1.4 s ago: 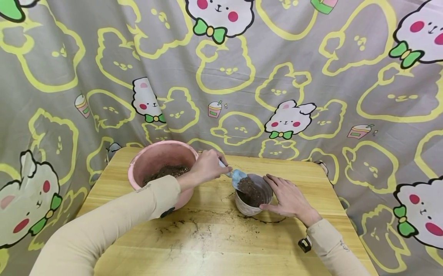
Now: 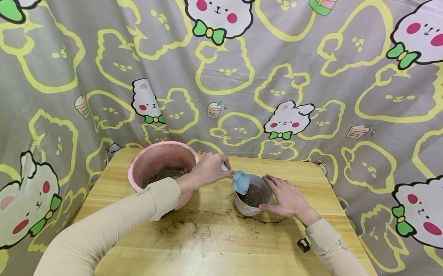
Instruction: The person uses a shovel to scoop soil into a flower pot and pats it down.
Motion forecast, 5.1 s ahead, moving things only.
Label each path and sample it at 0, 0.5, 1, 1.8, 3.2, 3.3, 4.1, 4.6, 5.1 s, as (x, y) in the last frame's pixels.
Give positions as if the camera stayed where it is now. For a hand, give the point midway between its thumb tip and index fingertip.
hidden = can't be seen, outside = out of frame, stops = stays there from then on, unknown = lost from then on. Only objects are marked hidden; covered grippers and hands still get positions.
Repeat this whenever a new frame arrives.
small light blue shovel: (237, 177) (236, 176) (231, 171) (192, 158) (152, 164) (152, 164) (156, 165) (165, 171) (170, 172)
left hand: (233, 173) (230, 169) (222, 164) (180, 152) (143, 158) (145, 158) (153, 161) (158, 167) (165, 168)
right hand: (263, 192) (263, 193) (262, 193) (256, 189) (190, 174) stops

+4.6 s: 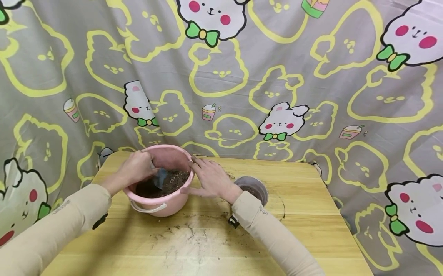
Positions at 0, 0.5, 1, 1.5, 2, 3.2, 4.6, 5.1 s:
small light blue shovel: (159, 175) (164, 176) (163, 177) (166, 176) (167, 178) (155, 172) (150, 169) (152, 166)
left hand: (151, 171) (159, 172) (154, 173) (158, 169) (159, 171) (141, 164) (134, 163) (134, 160)
right hand: (184, 178) (184, 178) (184, 177) (184, 177) (184, 177) (184, 176) (184, 176) (193, 175)

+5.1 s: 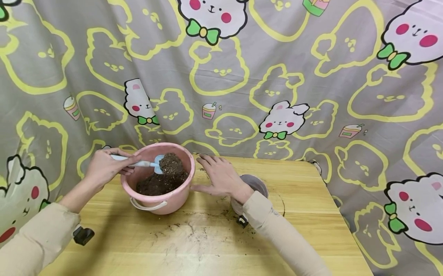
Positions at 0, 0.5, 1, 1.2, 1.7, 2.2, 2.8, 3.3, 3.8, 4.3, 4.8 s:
small light blue shovel: (152, 164) (164, 161) (197, 162) (210, 167) (230, 174) (235, 182) (241, 183) (238, 182) (235, 184) (230, 178) (211, 171)
left hand: (135, 158) (147, 153) (185, 153) (198, 157) (222, 166) (232, 175) (238, 179) (236, 178) (231, 179) (223, 171) (202, 164)
right hand: (194, 173) (226, 175) (252, 186) (255, 189) (260, 193) stops

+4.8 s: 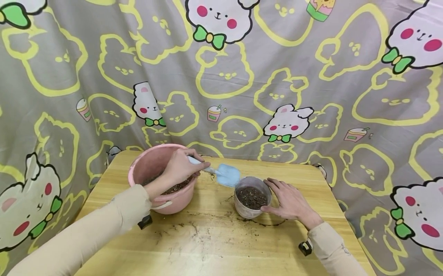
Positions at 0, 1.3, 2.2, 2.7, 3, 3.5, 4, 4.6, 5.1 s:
small light blue shovel: (216, 172) (153, 163) (155, 170) (166, 171) (167, 172) (169, 173) stops
left hand: (207, 164) (139, 156) (150, 164) (158, 165) (160, 165) (163, 168) (163, 169) (165, 171) (161, 168)
right hand: (263, 195) (205, 181) (190, 174) stops

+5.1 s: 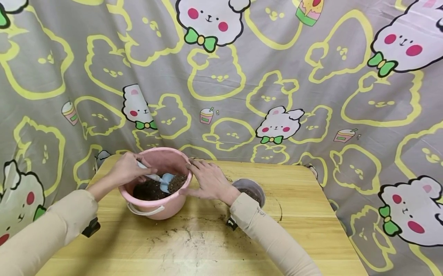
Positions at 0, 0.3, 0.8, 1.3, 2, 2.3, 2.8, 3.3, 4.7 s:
small light blue shovel: (162, 180) (158, 180) (162, 182) (162, 181) (153, 175) (149, 174) (146, 174) (150, 170) (196, 169)
left hand: (152, 172) (149, 175) (155, 175) (153, 173) (138, 167) (134, 167) (130, 168) (132, 165) (186, 159)
right hand: (182, 178) (182, 178) (182, 178) (182, 178) (183, 178) (183, 179) (182, 178) (185, 177) (248, 193)

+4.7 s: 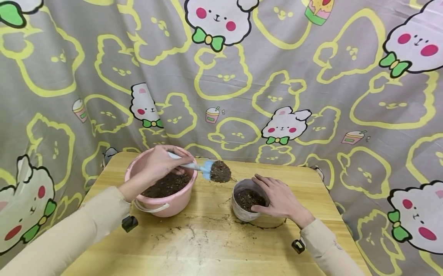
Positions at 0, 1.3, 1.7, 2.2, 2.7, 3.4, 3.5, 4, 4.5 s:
small light blue shovel: (201, 168) (230, 181) (232, 183) (232, 180) (230, 181) (226, 179) (224, 178) (204, 172) (174, 166)
left hand: (191, 158) (225, 173) (228, 175) (229, 173) (226, 174) (219, 171) (216, 170) (194, 163) (160, 158)
right hand: (253, 193) (258, 197) (258, 197) (258, 196) (258, 196) (258, 197) (258, 196) (252, 194) (223, 186)

